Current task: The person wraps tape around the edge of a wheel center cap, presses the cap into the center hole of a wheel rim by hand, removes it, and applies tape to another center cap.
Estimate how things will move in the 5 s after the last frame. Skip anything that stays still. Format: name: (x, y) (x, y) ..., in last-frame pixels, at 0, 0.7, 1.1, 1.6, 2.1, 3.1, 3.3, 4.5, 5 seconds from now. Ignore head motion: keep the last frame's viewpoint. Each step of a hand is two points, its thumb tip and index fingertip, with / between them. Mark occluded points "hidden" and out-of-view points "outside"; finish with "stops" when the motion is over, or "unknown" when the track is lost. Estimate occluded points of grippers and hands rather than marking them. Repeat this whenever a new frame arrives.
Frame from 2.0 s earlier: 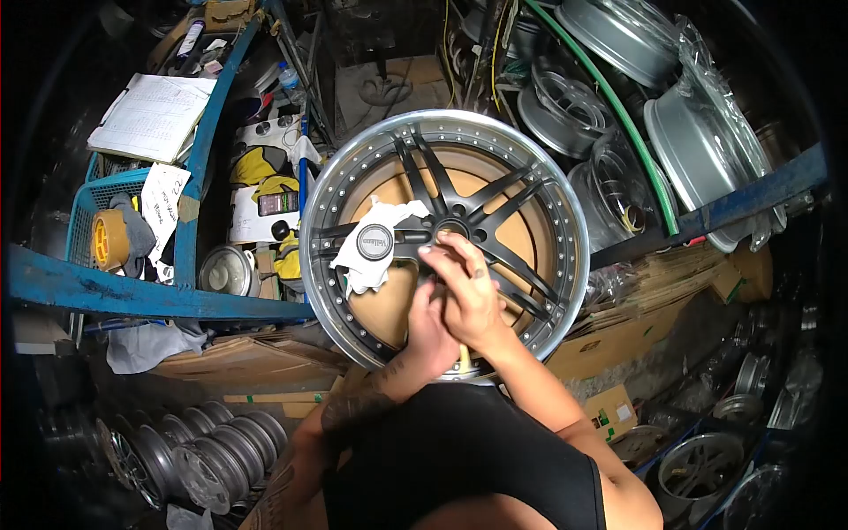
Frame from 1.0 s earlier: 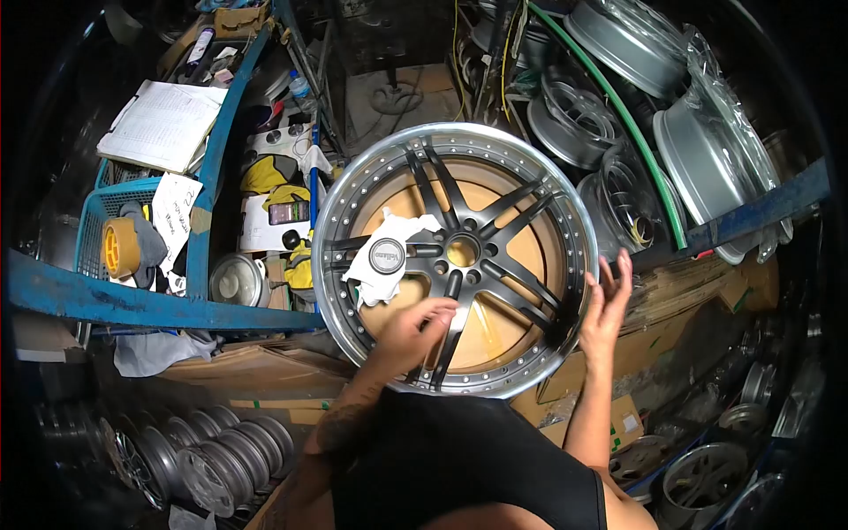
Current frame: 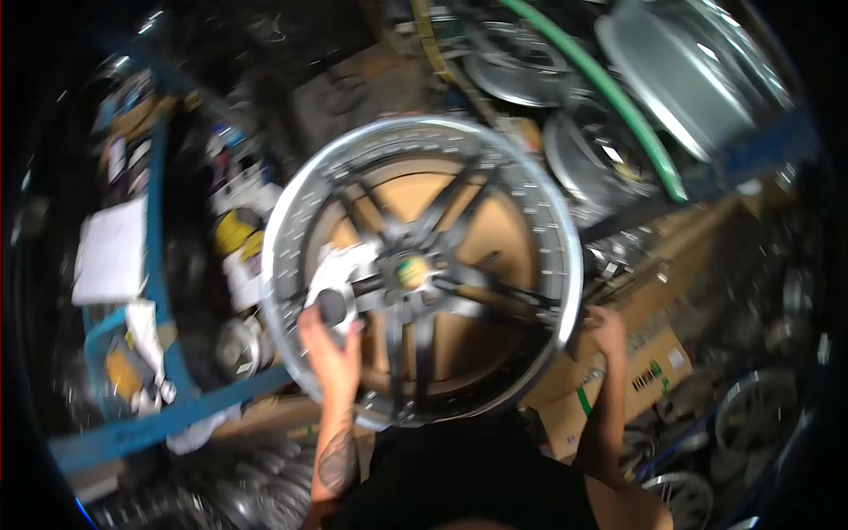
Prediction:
round wheel center cap: (331, 307) (325, 318) (381, 339) (387, 396) (353, 409) (327, 419) (324, 421) (328, 402) (325, 391)
roll of pale yellow tape with red-printed core: (621, 178) (627, 166) (675, 267) (439, 377) (385, 388) (369, 453) (363, 453) (364, 450) (364, 434)
left hand: (353, 325)/(315, 305) (338, 319)/(313, 305) (344, 329)/(376, 320) (436, 392)/(421, 363) (387, 400)/(381, 392) (330, 421)/(333, 370) (319, 417)/(333, 372) (361, 406)/(334, 365) (340, 388)/(334, 354)
right hand: (596, 322)/(590, 309) (635, 171)/(638, 171) (668, 277)/(675, 272) (467, 382)/(471, 366) (406, 398)/(398, 376) (377, 426)/(383, 420) (370, 426)/(378, 420) (366, 426)/(373, 411) (367, 427)/(367, 394)

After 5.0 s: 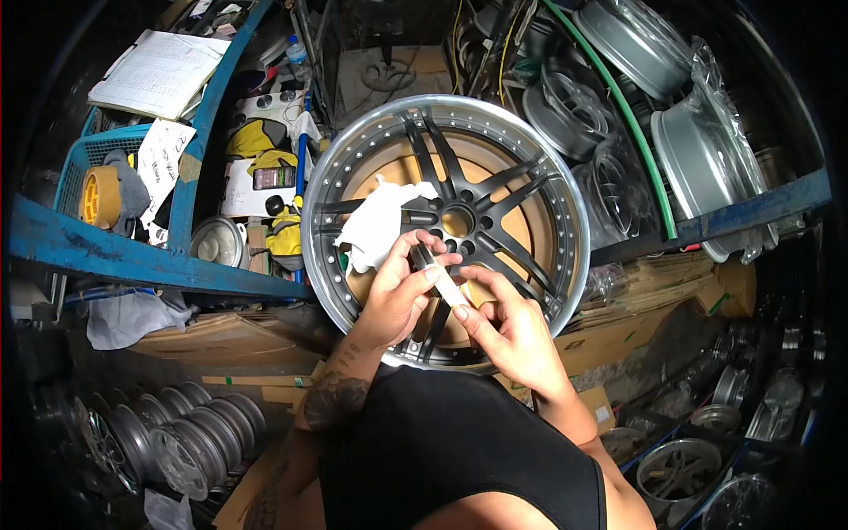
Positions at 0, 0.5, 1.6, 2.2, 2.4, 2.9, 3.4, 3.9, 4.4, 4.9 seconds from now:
round wheel center cap: (427, 264) (427, 264) (431, 267) (415, 254) (416, 254) (429, 262) (422, 253) (427, 252) (430, 248) (411, 246)
roll of pale yellow tape with red-printed core: (466, 311) (468, 303) (467, 293) (468, 290) (469, 290) (463, 288) (462, 280) (466, 274) stops
left hand: (432, 271)/(433, 238) (426, 261)/(433, 236) (426, 254)/(441, 239) (414, 246)/(422, 223) (413, 242)/(425, 224) (411, 239)/(439, 234) (430, 261)/(429, 227) (425, 251)/(437, 229) (438, 256)/(440, 225) (412, 243)/(425, 229)
right hand: (462, 310)/(465, 280) (460, 298)/(457, 283) (457, 291)/(456, 281) (459, 290)/(462, 252) (457, 289)/(458, 258) (452, 288)/(452, 274) (453, 279)/(454, 259) (457, 275)/(458, 255) (455, 270)/(456, 261) (457, 275)/(458, 243)

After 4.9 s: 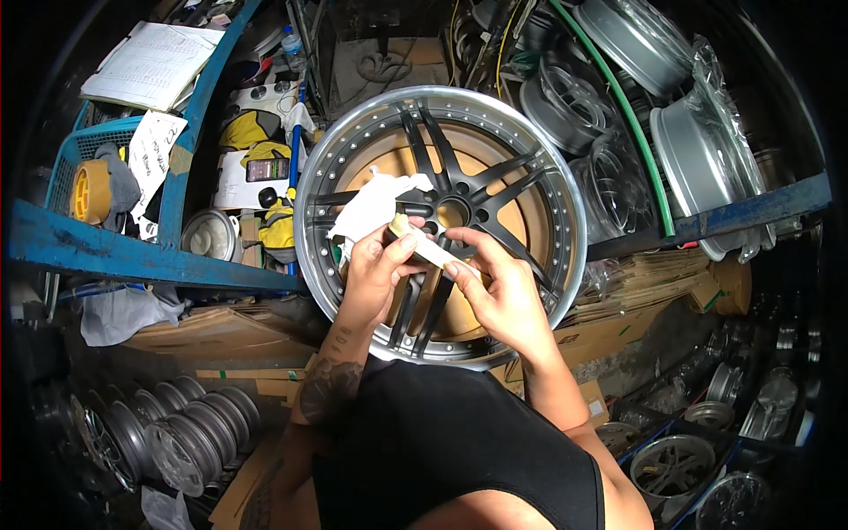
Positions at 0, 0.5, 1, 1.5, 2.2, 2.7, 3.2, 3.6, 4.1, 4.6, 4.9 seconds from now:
round wheel center cap: (405, 238) (412, 244) (404, 239) (406, 234) (407, 238) (410, 239) (393, 228) (396, 229) (407, 231) (421, 230) (408, 225)
roll of pale yellow tape with red-printed core: (465, 272) (460, 269) (461, 273) (469, 264) (457, 261) (452, 261) (453, 259) (462, 260) (457, 252) stops
left hand: (407, 236)/(420, 221) (406, 240)/(426, 229) (403, 237)/(421, 224) (396, 227)/(418, 219) (392, 223)/(418, 223) (391, 229)/(413, 217) (407, 241)/(399, 211) (390, 226)/(400, 210) (388, 227)/(410, 213) (398, 222)/(422, 208) (420, 233)/(417, 208)
right hand: (453, 270)/(455, 237) (447, 267)/(444, 251) (452, 271)/(446, 252) (454, 260)/(449, 237) (442, 258)/(443, 236) (440, 257)/(439, 245) (438, 265)/(436, 236) (449, 256)/(451, 223) (445, 250)/(446, 229) (450, 253)/(450, 241) (450, 252)/(445, 230)

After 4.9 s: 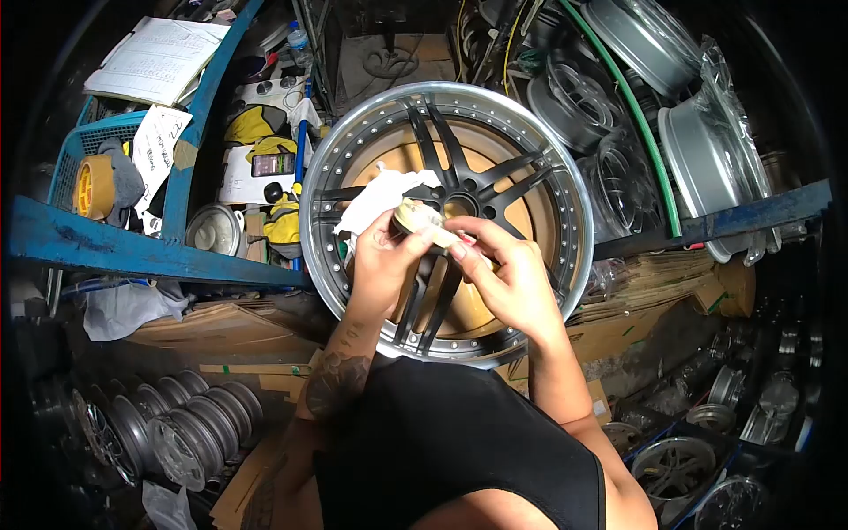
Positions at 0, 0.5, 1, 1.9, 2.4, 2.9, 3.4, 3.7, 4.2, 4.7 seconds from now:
left hand: (428, 230)/(425, 205) (408, 217)/(425, 201) (394, 214)/(426, 210) (391, 222)/(424, 205) (391, 224)/(411, 203) (387, 226)/(419, 215) (385, 218)/(416, 218) (393, 226)/(420, 222) (403, 226)/(408, 206) (393, 227)/(410, 210)
right hand: (458, 249)/(454, 228) (470, 245)/(473, 214) (464, 240)/(461, 215) (455, 249)/(455, 226) (463, 252)/(466, 223) (455, 250)/(460, 225) (451, 256)/(448, 236) (451, 250)/(452, 238) (455, 251)/(456, 218) (450, 250)/(450, 216)

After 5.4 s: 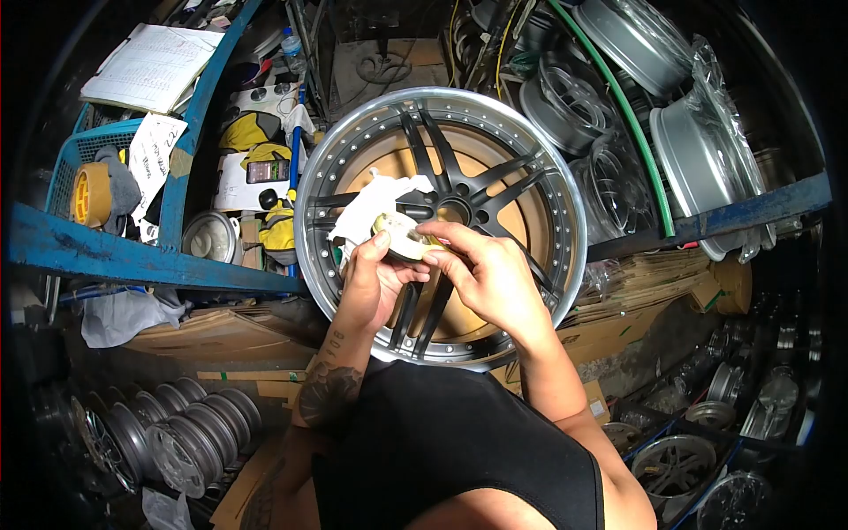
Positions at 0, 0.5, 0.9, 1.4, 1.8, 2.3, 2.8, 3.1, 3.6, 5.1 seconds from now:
left hand: (375, 232)/(410, 229) (422, 252)/(408, 215) (400, 238)/(401, 213) (392, 237)/(408, 215) (394, 233)/(410, 212) (391, 233)/(393, 206) (388, 229)/(407, 213) (385, 235)/(410, 218) (385, 235)/(402, 213) (415, 240)/(406, 207)
right hand: (434, 254)/(428, 235) (442, 259)/(439, 245) (448, 256)/(448, 213) (440, 252)/(436, 229) (439, 251)/(438, 238) (446, 261)/(447, 201) (444, 250)/(440, 211) (444, 253)/(439, 225) (444, 259)/(435, 228) (441, 257)/(438, 234)

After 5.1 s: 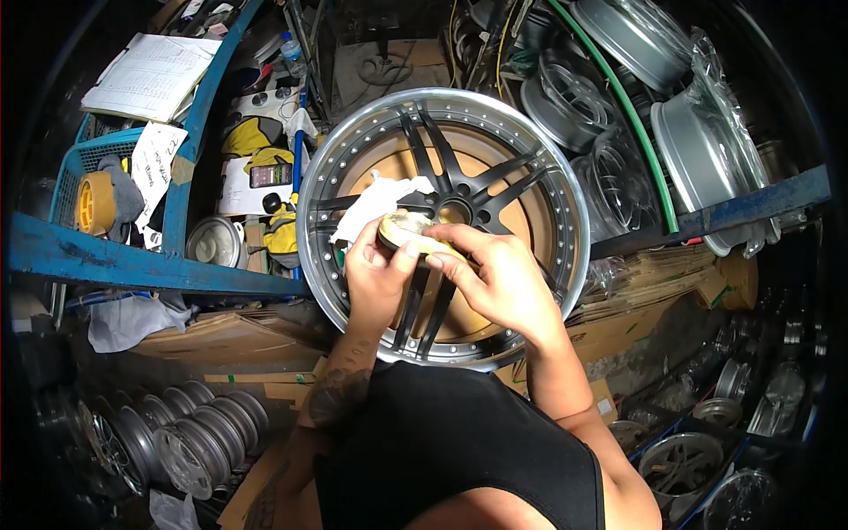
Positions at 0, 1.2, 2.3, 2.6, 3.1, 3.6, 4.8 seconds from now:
round wheel center cap: (404, 235) (397, 242) (394, 233) (399, 237) (406, 240) (393, 234) (455, 288)
roll of pale yellow tape with red-printed core: (444, 248) (438, 247) (444, 237) (444, 241) (444, 245) (441, 244) (507, 222)
left hand: (413, 242)/(404, 209) (357, 227)/(399, 216) (366, 223)/(392, 211) (364, 224)/(398, 215) (373, 226)/(402, 213) (378, 233)/(391, 214) (468, 318)/(465, 262)
right hand: (438, 259)/(435, 236) (438, 256)/(428, 232) (440, 250)/(436, 213) (440, 249)/(433, 217) (437, 252)/(435, 239) (436, 258)/(433, 215) (479, 245)/(480, 237)

